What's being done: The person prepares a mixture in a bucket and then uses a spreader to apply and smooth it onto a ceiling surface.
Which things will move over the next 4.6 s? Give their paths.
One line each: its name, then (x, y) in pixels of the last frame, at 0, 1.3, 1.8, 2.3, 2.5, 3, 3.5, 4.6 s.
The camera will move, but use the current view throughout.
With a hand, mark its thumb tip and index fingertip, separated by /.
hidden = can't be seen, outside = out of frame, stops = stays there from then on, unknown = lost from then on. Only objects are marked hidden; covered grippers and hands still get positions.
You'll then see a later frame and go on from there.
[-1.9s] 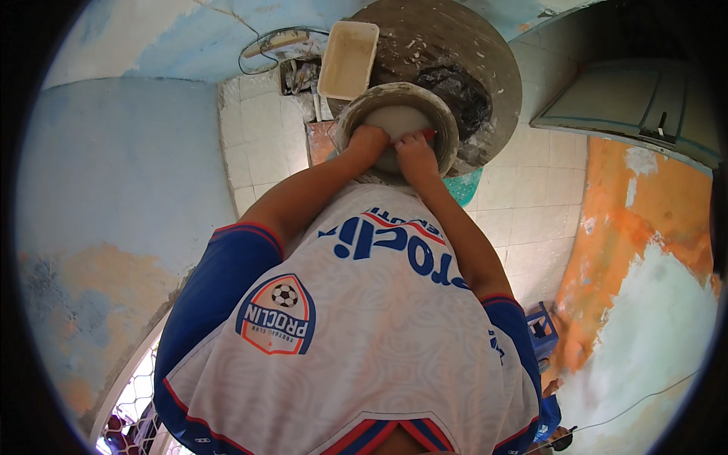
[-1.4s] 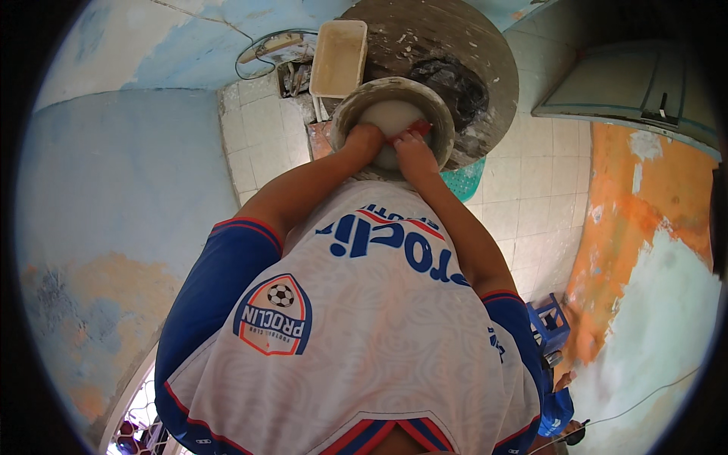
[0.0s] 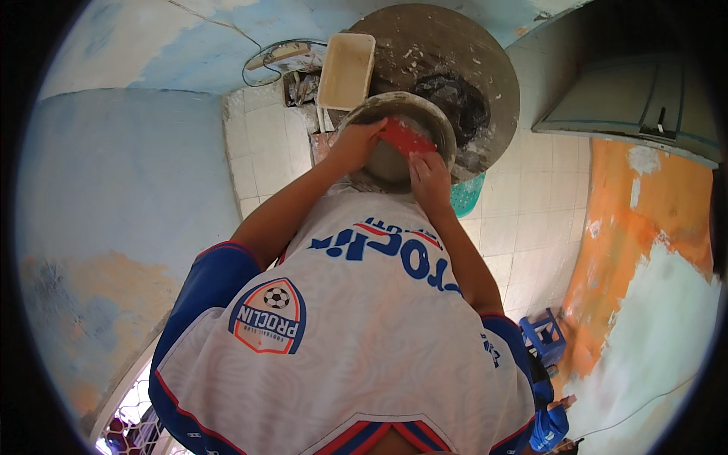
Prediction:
left hand: (376, 136)/(386, 121) (392, 156)/(393, 158) (380, 154)/(377, 149) (386, 147)/(392, 146) (385, 151)/(391, 151) (386, 150)/(389, 149) (391, 152)/(386, 140) (398, 126)/(391, 129)
right hand: (411, 160)/(412, 156) (426, 158)/(430, 155) (417, 158)/(418, 157) (419, 152)/(424, 153) (420, 150)/(425, 151) (420, 149)/(424, 146) (417, 154)/(420, 148) (408, 140)/(415, 144)

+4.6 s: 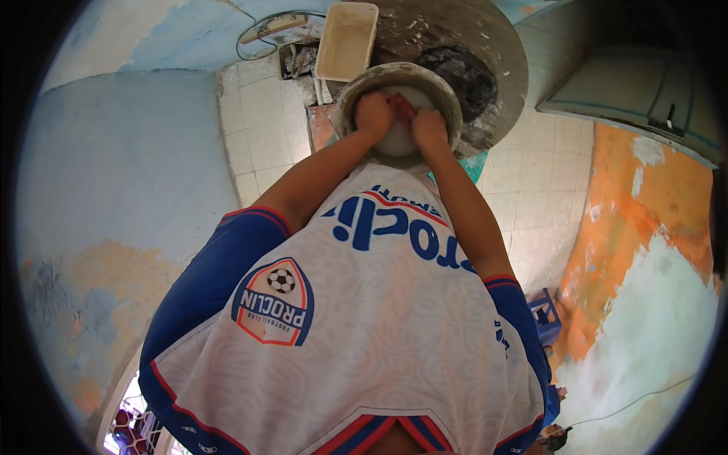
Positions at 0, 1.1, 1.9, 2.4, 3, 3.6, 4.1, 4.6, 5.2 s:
red plastic spreader: (404, 110) (406, 125) (423, 133) (431, 121) (395, 44) (294, 10) (262, 9) (220, 16) (124, 86)
white rectangular plastic tub: (347, 42) (347, 42) (347, 42) (360, 50) (348, 38) (285, 16) (255, 19) (218, 36) (151, 91)
left hand: (400, 100)/(392, 102) (395, 110)/(398, 105) (352, 79)/(349, 69) (347, 33)/(334, 40) (331, 26)/(317, 32) (267, 8)/(255, 22) (229, 17)/(224, 34) (196, 56)/(230, 43) (136, 110)/(151, 68)
right hand: (410, 114)/(417, 119) (417, 132)/(419, 126) (438, 139)/(444, 133) (438, 138)/(449, 137) (397, 64)/(424, 62) (301, 13)/(311, 3) (266, 8)/(274, 0) (226, 15)/(231, 6) (126, 81)/(125, 67)

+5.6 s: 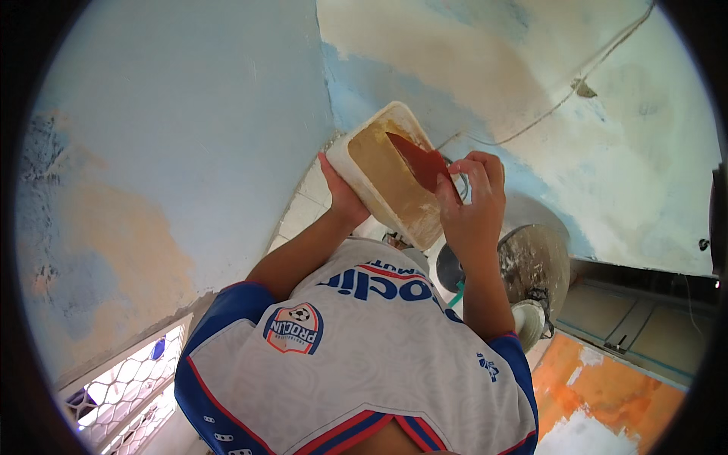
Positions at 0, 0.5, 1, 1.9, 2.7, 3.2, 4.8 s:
red plastic spreader: (422, 162) (344, 134) (315, 141) (327, 145) (332, 182) (329, 153) (368, 100)
white rectangular plastic tub: (422, 191) (339, 158) (336, 157) (333, 156) (353, 173) (347, 168) (366, 114)
right hand: (451, 174)/(461, 168) (363, 152)/(369, 132) (334, 159)/(325, 140) (340, 157)/(341, 140) (340, 189)/(342, 177) (344, 167)/(342, 155) (383, 115)/(388, 105)

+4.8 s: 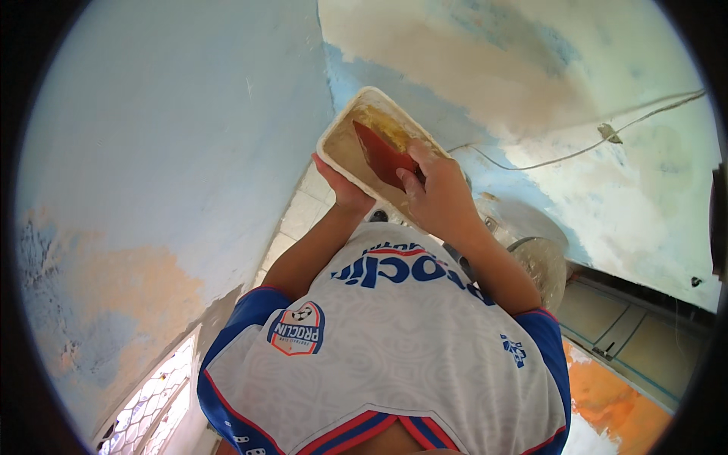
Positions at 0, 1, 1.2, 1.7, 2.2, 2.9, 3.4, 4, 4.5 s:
red plastic spreader: (384, 156) (375, 73) (355, 80) (354, 78) (339, 70) (342, 59) (349, 61) (346, 70) (371, 73)
white rectangular plastic tub: (378, 152) (367, 104) (375, 99) (365, 101) (360, 94) (361, 88) (361, 83) (376, 74) (379, 77)
left hand: (311, 156)/(356, 122) (313, 78)/(367, 73) (314, 71)/(367, 69) (310, 72)/(363, 69) (303, 66)/(355, 61) unknown
right hand: (401, 174)/(407, 163) (378, 101)/(387, 92) (369, 99)/(377, 90) (359, 100)/(370, 92) (348, 88)/(359, 81) (358, 85)/(359, 74) (360, 83)/(365, 81) (360, 84)/(367, 82) (394, 93)/(393, 86)

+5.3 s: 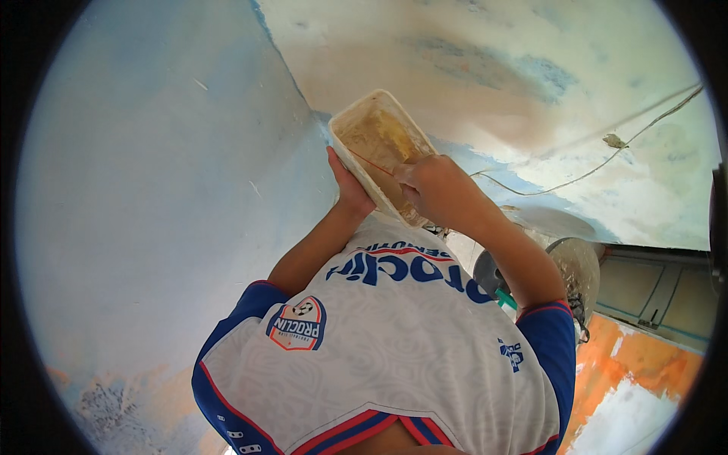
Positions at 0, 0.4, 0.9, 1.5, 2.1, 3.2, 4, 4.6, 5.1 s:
red plastic spreader: (378, 168) (378, 161) (370, 155) (372, 158) (371, 158) (387, 156) (370, 164) (362, 148) (346, 145)
white rectangular plastic tub: (386, 154) (390, 161) (388, 158) (386, 155) (380, 159) (379, 166) (367, 178) (362, 167) (361, 165)
right hand: (411, 186)/(408, 183) (406, 182)/(405, 178) (399, 177)/(399, 173) (396, 177)/(398, 176) (393, 177)/(397, 176) (399, 178)/(407, 178) (379, 178)/(377, 160) (378, 165)/(381, 151) (359, 165)/(364, 146)

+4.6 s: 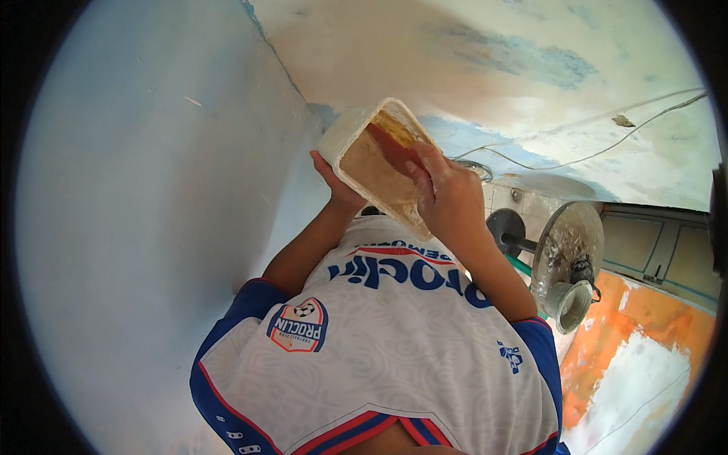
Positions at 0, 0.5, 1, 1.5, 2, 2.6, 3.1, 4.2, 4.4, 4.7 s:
red plastic spreader: (394, 150) (373, 147) (365, 162) (370, 159) (371, 167) (372, 164) (375, 159) (371, 162) (372, 157) (366, 159)
white rectangular plastic tub: (381, 163) (378, 160) (376, 158) (375, 160) (379, 163) (378, 165) (377, 161) (375, 161) (367, 148) (372, 155)
right hand: (414, 167)/(416, 153) (390, 168)/(393, 147) (385, 177)/(387, 161) (391, 174)/(393, 161) (395, 182)/(390, 160) (396, 181)/(395, 168) (396, 179)/(397, 167) (389, 183)/(390, 167) (391, 180)/(393, 162) (388, 177)/(390, 160)

